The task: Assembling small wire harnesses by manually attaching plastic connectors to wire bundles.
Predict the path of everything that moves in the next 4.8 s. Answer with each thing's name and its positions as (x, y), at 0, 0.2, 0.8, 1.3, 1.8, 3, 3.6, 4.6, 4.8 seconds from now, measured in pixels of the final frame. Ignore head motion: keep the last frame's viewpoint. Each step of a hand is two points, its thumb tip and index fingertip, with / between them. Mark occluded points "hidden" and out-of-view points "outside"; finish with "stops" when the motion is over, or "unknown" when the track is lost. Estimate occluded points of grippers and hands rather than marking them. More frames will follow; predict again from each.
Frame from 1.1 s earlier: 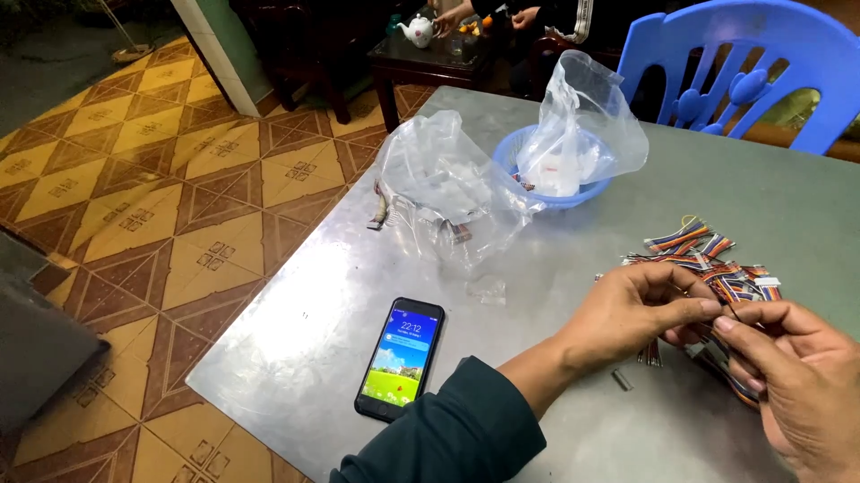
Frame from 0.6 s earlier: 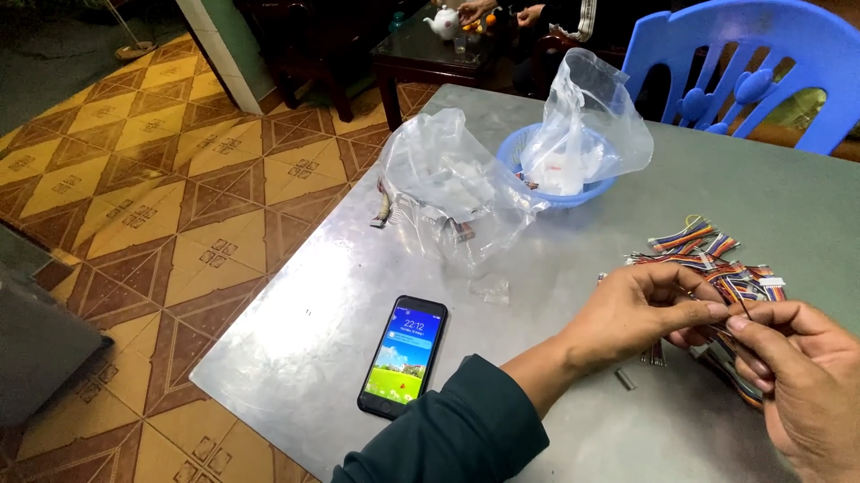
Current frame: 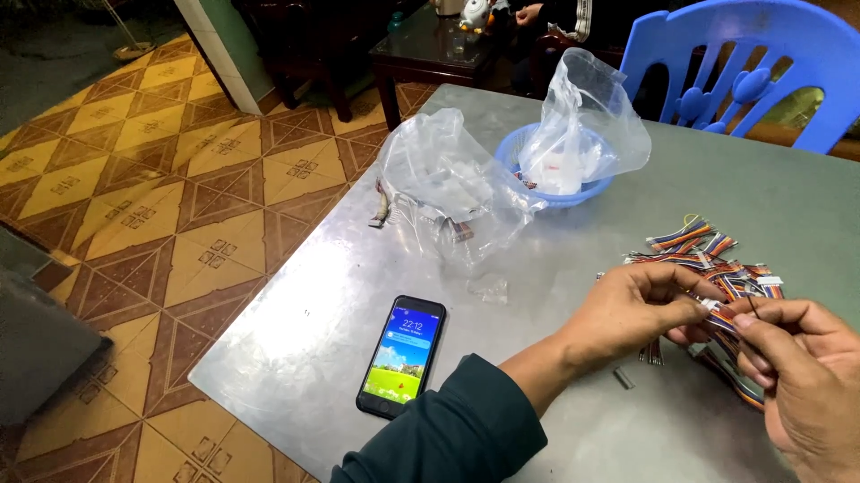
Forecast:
right hand: (742, 320)/(752, 329) (741, 321)/(748, 329) (739, 321)/(748, 333) (738, 318)/(745, 329) (733, 318)/(742, 321) (731, 316)/(736, 319) (727, 315)/(728, 313) (727, 319)/(724, 317) (731, 321)/(724, 320)

